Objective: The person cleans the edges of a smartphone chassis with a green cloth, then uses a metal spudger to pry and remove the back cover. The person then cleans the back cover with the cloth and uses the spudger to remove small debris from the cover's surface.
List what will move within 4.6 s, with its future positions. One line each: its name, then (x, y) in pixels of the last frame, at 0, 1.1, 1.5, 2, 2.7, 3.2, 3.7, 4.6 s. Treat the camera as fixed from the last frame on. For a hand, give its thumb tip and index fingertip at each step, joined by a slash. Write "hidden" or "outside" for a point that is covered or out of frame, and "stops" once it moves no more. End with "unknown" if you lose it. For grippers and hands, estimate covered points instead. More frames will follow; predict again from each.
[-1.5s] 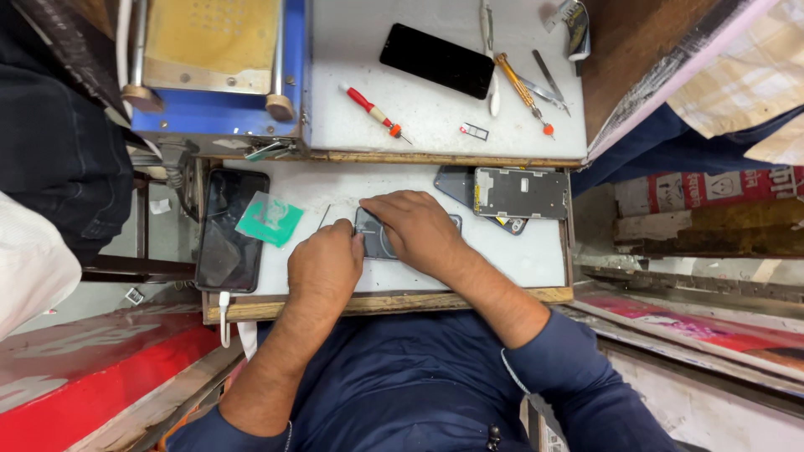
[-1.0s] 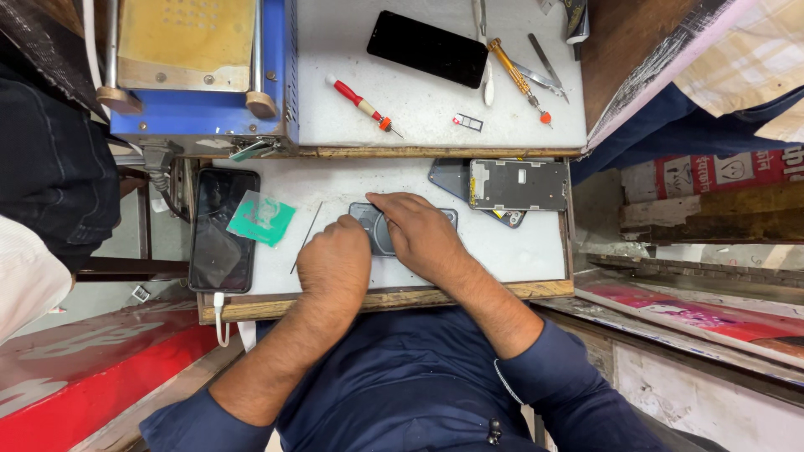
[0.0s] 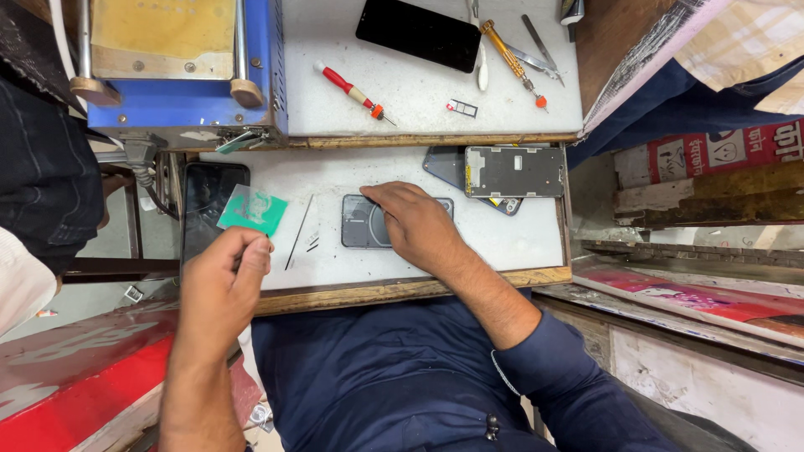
flat metal scalpel-like spudger: (539, 43) (539, 43) (539, 43) (539, 43) (539, 43) (444, 141) (357, 232) (349, 234)
left hand: (268, 246)/(268, 245) (328, 220)/(322, 221) (332, 224)/(328, 205) (346, 217)/(345, 205) (348, 229)/(355, 204) (315, 242)/(316, 226) (349, 256)/(346, 232) (337, 251)/(340, 228)
right hand: (392, 212)/(367, 190) (419, 226)/(397, 205) (422, 224)/(400, 204) (421, 225)/(399, 205) (535, 108)/(525, 91) (536, 30)/(548, 23) (365, 238)/(362, 238) (376, 216)/(361, 198)

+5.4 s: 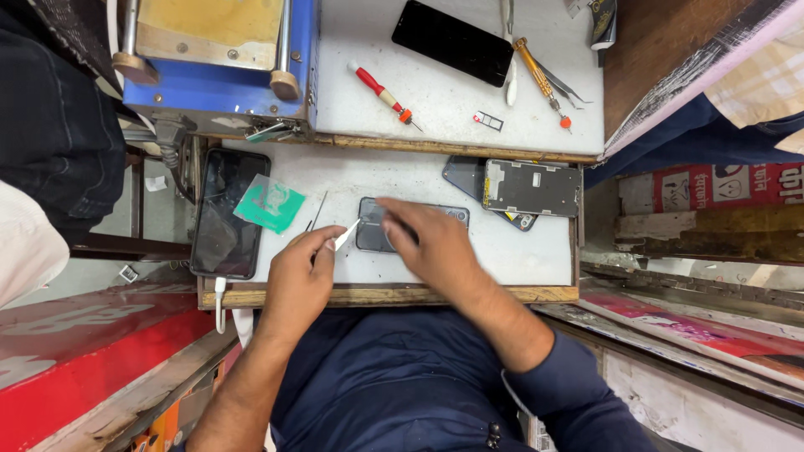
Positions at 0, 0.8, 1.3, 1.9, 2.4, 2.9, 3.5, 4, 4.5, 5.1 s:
flat metal scalpel-like spudger: (344, 236) (355, 228) (354, 226) (352, 226) (352, 229) (351, 227) (339, 171) stops
small razor blade piece: hidden hidden hidden hidden hidden hidden hidden (264, 244) (361, 224) (361, 233)
left hand: (327, 240)/(337, 226) (354, 241)/(348, 232) (355, 238)/(345, 235) (348, 233)/(343, 233) (355, 231)/(346, 234) (348, 229)/(342, 230) (254, 150)/(235, 134) (279, 215)/(275, 202) (351, 235)/(348, 222) (357, 235)/(353, 230)
right hand: (385, 227)/(381, 202) (380, 227)/(370, 200) (370, 222)/(362, 198) (380, 224)/(364, 196) (378, 222)/(363, 195) (377, 221)/(362, 193) (381, 210)/(371, 194) (385, 207)/(376, 192) (374, 229)/(373, 197) (371, 234)/(372, 202)

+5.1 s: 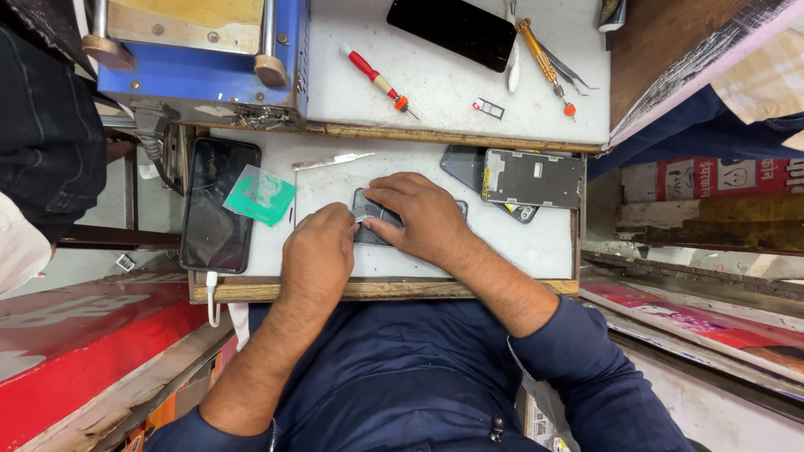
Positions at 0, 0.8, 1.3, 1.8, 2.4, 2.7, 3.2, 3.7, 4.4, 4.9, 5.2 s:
small razor blade piece: (357, 225) (353, 213) (354, 209) (309, 229) (316, 211) (235, 128) (276, 170) (310, 206) (351, 192) stops
left hand: (353, 227)/(348, 222) (358, 220)/(342, 212) (355, 219)/(340, 217) (302, 236)/(305, 225) (312, 207)/(316, 209) (231, 132)/(216, 128) (265, 125)/(246, 123) (319, 207)/(312, 197) (342, 198)/(350, 184) (349, 187)/(356, 182) (345, 200)/(351, 190)
right hand: (367, 226)/(368, 193) (370, 216)/(363, 190) (374, 201)/(365, 190) (373, 178)/(358, 158) (367, 209)/(357, 204) (357, 205)/(355, 199) (343, 197)/(339, 189) (388, 194)/(383, 183) (388, 204)/(384, 191) (381, 210)/(379, 190) (381, 211)/(378, 190)

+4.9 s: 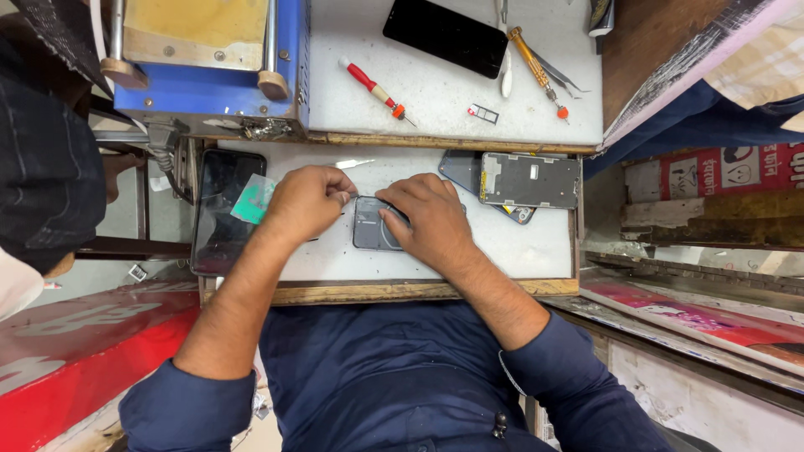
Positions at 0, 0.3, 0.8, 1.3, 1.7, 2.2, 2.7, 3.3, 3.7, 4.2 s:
small razor blade piece: (353, 195) (353, 195) (353, 196) (353, 201) (337, 196) (348, 202) (355, 200) (353, 201) (353, 200) (326, 195)
left hand: (351, 193)/(359, 188) (348, 206)/(353, 196) (347, 194)/(353, 190) (360, 198)/(362, 198) (335, 198)/(334, 191) (346, 207)/(343, 202) (351, 207)/(348, 198) (357, 198)/(354, 197) (358, 194)/(362, 197) (322, 198)/(323, 192)
right hand: (383, 215)/(381, 195) (383, 215)/(380, 195) (380, 216)/(378, 194) (365, 209)/(362, 195) (360, 204)/(360, 197) (365, 178)/(364, 176) (374, 201)/(368, 190) (368, 206)/(365, 194) (363, 206)/(364, 195) (352, 204)/(364, 197)

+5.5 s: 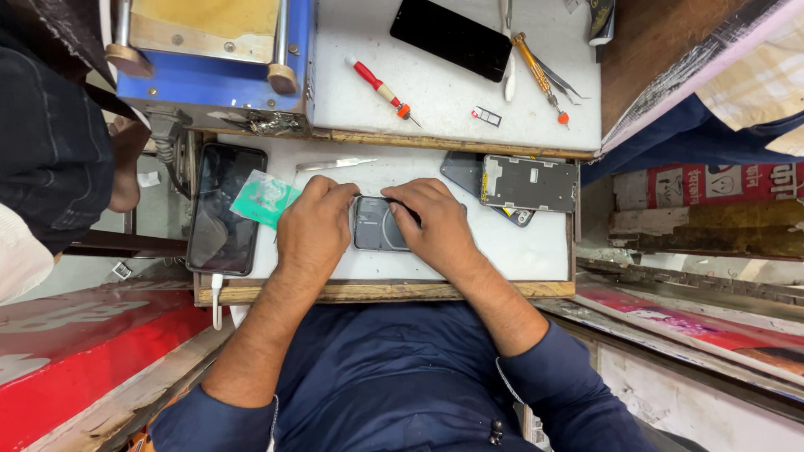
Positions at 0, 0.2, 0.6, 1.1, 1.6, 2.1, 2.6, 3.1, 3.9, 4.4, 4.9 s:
small razor blade piece: (359, 195) (359, 194) (359, 193) (358, 192) (358, 195) (340, 207) (352, 201) (356, 201) (361, 202) (354, 202) (371, 224)
left hand: (349, 198)/(356, 187) (346, 198)/(361, 186) (349, 203)/(361, 192) (361, 188)/(364, 186) (361, 194)/(361, 194) (335, 203)/(335, 195) (349, 202)/(348, 199) (359, 200)/(353, 207) (365, 199)/(363, 210) (353, 198)/(348, 202) (373, 241)/(363, 236)
right hand: (394, 207)/(387, 191) (396, 206)/(388, 191) (393, 207)/(386, 192) (378, 212)/(378, 195) (364, 205)/(369, 195) (351, 217)/(355, 206) (388, 201)/(382, 190) (379, 209)/(374, 195) (370, 211)/(370, 195) (371, 194)/(375, 191) (377, 187)/(379, 188)

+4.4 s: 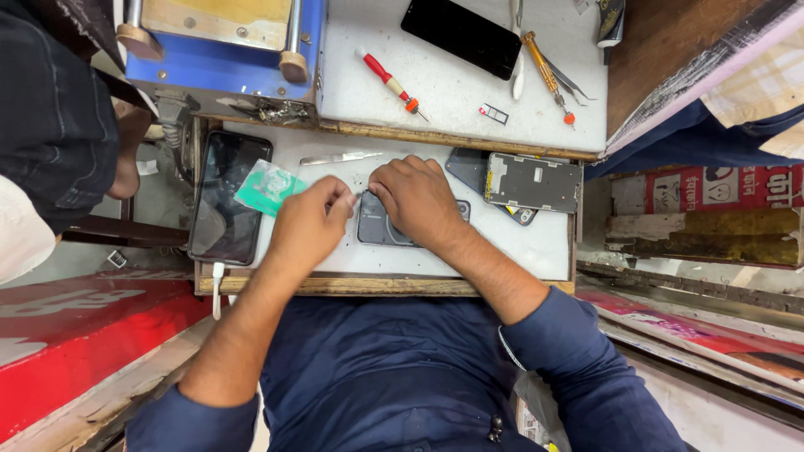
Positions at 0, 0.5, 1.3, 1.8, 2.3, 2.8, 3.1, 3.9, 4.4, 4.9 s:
small razor blade piece: (357, 196) (373, 218) (375, 218) (372, 219) (355, 200) (362, 190) (362, 193) (331, 200) (332, 227) (356, 223)
left hand: (356, 191)/(351, 196) (375, 236)/(365, 230) (375, 236)/(367, 230) (373, 236)/(365, 229) (349, 203)/(348, 199) (361, 188)/(355, 187) (362, 184)/(358, 186) (327, 204)/(322, 197) (326, 231)/(324, 223) (355, 231)/(351, 223)
right hand: (374, 188)/(378, 186) (380, 181)/(382, 183) (370, 192)/(376, 187) (378, 201)/(377, 190) (380, 188)/(380, 182) (377, 193)/(374, 184) (371, 200)/(373, 188) (353, 207)/(347, 196) (396, 226)/(391, 213) (384, 250)/(383, 200)

